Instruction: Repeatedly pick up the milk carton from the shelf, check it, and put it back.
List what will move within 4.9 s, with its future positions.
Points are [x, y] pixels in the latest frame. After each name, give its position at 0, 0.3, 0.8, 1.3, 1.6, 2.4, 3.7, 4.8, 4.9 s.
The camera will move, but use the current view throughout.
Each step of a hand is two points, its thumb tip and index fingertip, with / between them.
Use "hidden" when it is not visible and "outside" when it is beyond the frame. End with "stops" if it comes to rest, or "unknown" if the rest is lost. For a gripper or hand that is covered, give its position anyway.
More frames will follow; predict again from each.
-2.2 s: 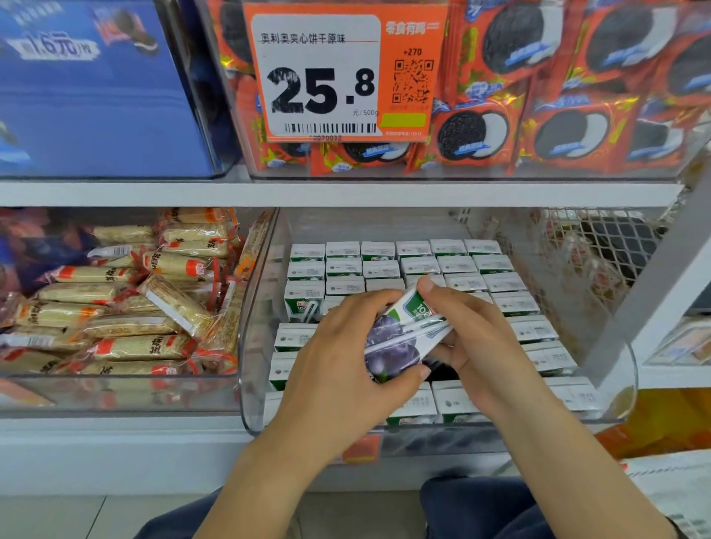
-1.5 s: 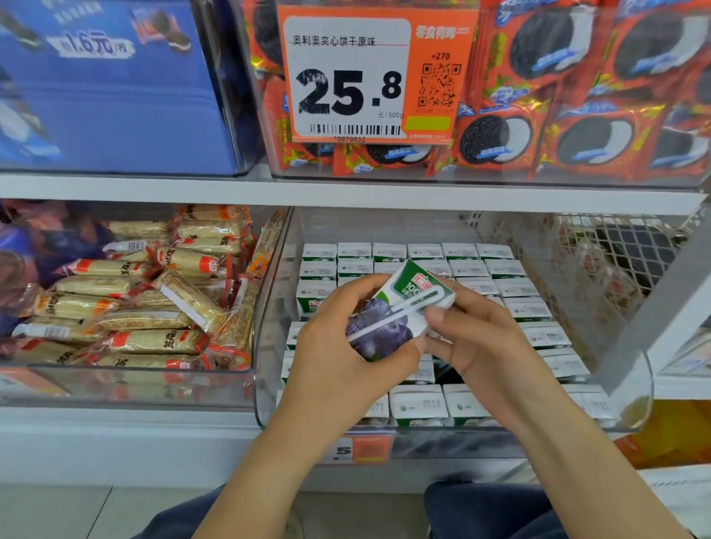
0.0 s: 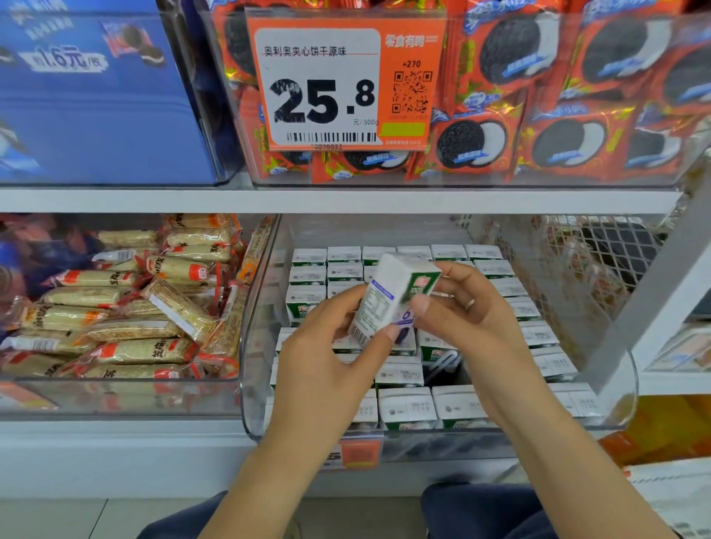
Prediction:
white and green grape drink carton: [393, 300] [402, 310] [397, 313] [420, 306] [413, 309] [365, 294] [461, 354] [445, 374] [445, 374]
white and green grape drink carton: [461, 406] [461, 406] [461, 406] [461, 406] [461, 406] [461, 406] [461, 406] [469, 393] [475, 386]
left hand: [392, 327]/[381, 284] [386, 327]/[388, 290] [375, 328]/[388, 295] [394, 316]/[397, 285] [398, 330]/[400, 295] [331, 285]/[366, 313] [400, 358]/[391, 313] stops
right hand: [405, 303]/[422, 268] [416, 310]/[423, 274] [412, 317]/[423, 274] [436, 285]/[415, 282] [445, 272]/[418, 294] [410, 301]/[410, 310] [431, 365]/[423, 320] [442, 403]/[442, 383] [450, 375]/[450, 358]

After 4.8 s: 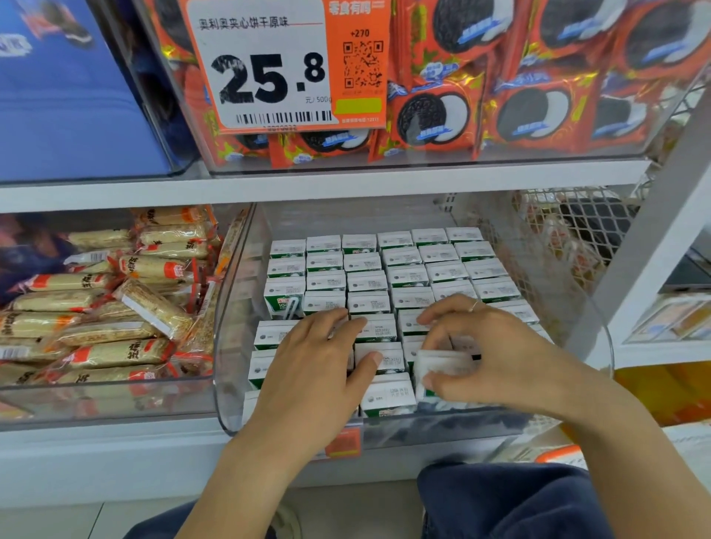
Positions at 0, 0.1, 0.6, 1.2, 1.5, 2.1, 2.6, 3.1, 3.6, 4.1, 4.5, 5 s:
white and green grape drink carton: [447, 376] [452, 369] [416, 315] [367, 308] [367, 305] [376, 304] [378, 314] [362, 312] [364, 316] [387, 308] [387, 302] [373, 306]
left hand: [379, 344]/[368, 299] [380, 343]/[369, 298] [389, 324]/[383, 281] [388, 343]/[369, 282] [383, 338]/[363, 281] [402, 342]/[382, 284] [403, 352]/[384, 282] [365, 303]/[384, 287] [337, 296]/[371, 294] [363, 294]/[380, 295] [350, 302]/[368, 286] [395, 339]/[373, 283]
right hand: [420, 387]/[421, 367] [427, 359]/[427, 342] [436, 274]/[436, 293] [397, 274]/[378, 269] [398, 297]/[377, 263] [387, 323]/[389, 258] [363, 351]/[387, 271] [393, 302]/[385, 254] [393, 298]/[379, 263] [408, 282]/[396, 278] [416, 271]/[400, 279] [400, 285]/[410, 283]

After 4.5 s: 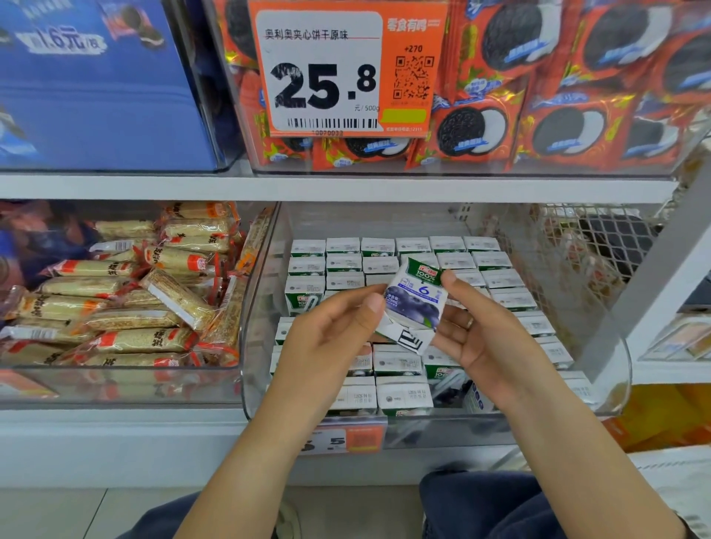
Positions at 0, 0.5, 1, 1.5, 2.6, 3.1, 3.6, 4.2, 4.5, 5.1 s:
white and green grape drink carton: [413, 304] [397, 308] [439, 321] [483, 364] [454, 394] stops
white and green grape drink carton: [478, 399] [478, 399] [478, 399] [478, 399] [510, 388] [527, 331] [456, 307] [409, 296] stops
left hand: [380, 302]/[396, 288] [418, 341]/[398, 286] [412, 308]/[423, 299] [417, 343]/[403, 308] [418, 350]/[405, 306] [420, 350]/[407, 305] [437, 324]/[422, 288] [420, 339]/[402, 281] [430, 341]/[414, 284] [413, 344]/[399, 280]
right hand: [442, 277]/[423, 283] [426, 289]/[434, 288] [460, 328]/[457, 280] [473, 365]/[464, 314] [486, 395]/[473, 355] [529, 286]/[527, 285] [477, 262]/[470, 286] [442, 279]/[417, 263] [437, 281]/[426, 266] [435, 306]/[435, 266]

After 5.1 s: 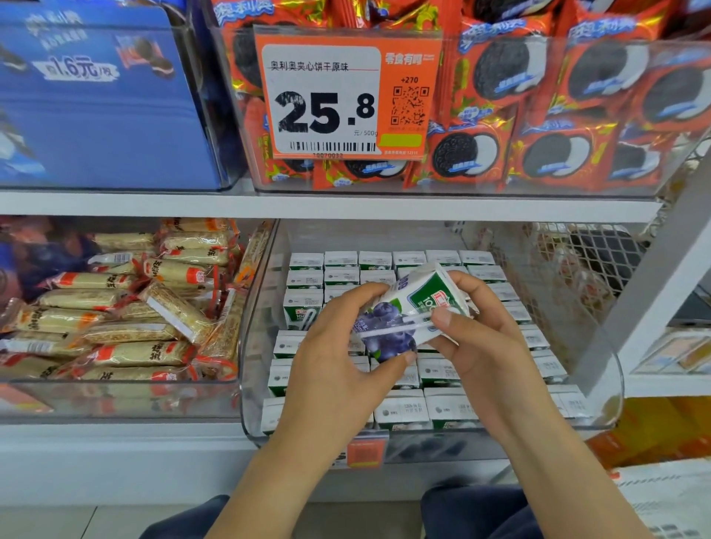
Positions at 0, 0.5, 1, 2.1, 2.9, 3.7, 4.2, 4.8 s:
white and green grape drink carton: [410, 313] [409, 314] [408, 319] [386, 297] [383, 305] [379, 320] [405, 317] [434, 338]
left hand: [410, 358]/[396, 295] [408, 354]/[392, 286] [416, 356]/[395, 295] [379, 315]/[363, 270] [372, 334]/[351, 280] [367, 336]/[357, 292] [413, 351]/[387, 300] [405, 350]/[430, 284]
right hand: [432, 321]/[431, 282] [436, 315]/[425, 278] [423, 310]/[422, 284] [420, 323]/[412, 289] [412, 345]/[419, 287] [413, 335]/[419, 282] [407, 332]/[430, 280] [448, 295]/[431, 317]

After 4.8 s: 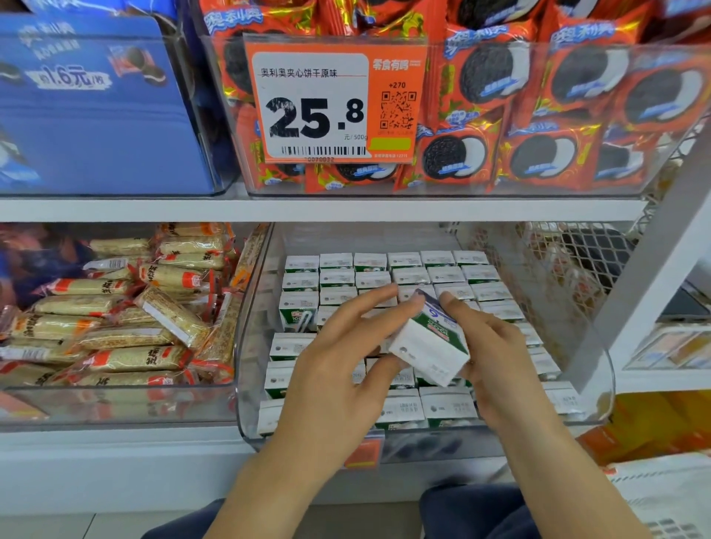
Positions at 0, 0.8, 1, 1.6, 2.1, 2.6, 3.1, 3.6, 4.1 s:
white and green grape drink carton: [428, 338] [516, 380] [496, 389] [490, 404] stops
white and green grape drink carton: hidden hidden hidden [483, 364] [487, 352] [474, 322] [439, 325] [432, 313] [438, 305]
left hand: [399, 350]/[422, 284] [531, 402]/[521, 354] [504, 406]/[497, 373] [484, 364]/[473, 339] [496, 357]/[485, 329] [459, 294]/[459, 294] [430, 336]/[418, 287] [410, 312]/[410, 291] [417, 298]/[431, 284]
right hand: [441, 295]/[424, 317] [549, 350]/[517, 354] [509, 371]/[498, 344] [522, 347]/[509, 323] [492, 358]/[487, 319] [498, 329]/[472, 314] [462, 336]/[446, 304] [443, 340]/[448, 295] [431, 349]/[450, 304]

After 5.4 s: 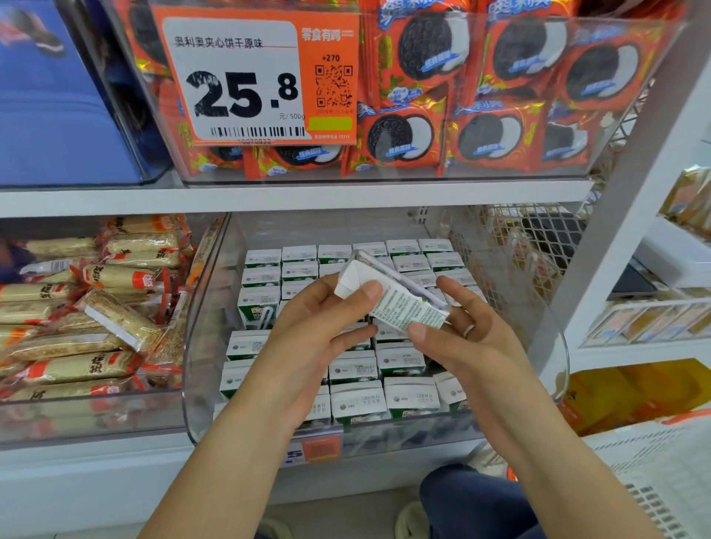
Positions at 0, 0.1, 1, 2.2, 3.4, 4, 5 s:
white and green grape drink carton: [392, 296] [396, 297] [411, 329] [390, 308] [438, 323] [459, 321] [442, 354]
left hand: [371, 289]/[376, 280] [376, 294]/[376, 280] [411, 366]/[421, 295] [400, 318]/[384, 280] [384, 334]/[424, 276] [403, 353]/[389, 302] [403, 352]/[388, 302]
right hand: [399, 344]/[427, 274] [417, 338]/[430, 274] [395, 356]/[433, 259] [393, 337]/[419, 265] [475, 298]/[445, 298] [467, 320]/[447, 281] [443, 350]/[418, 328]

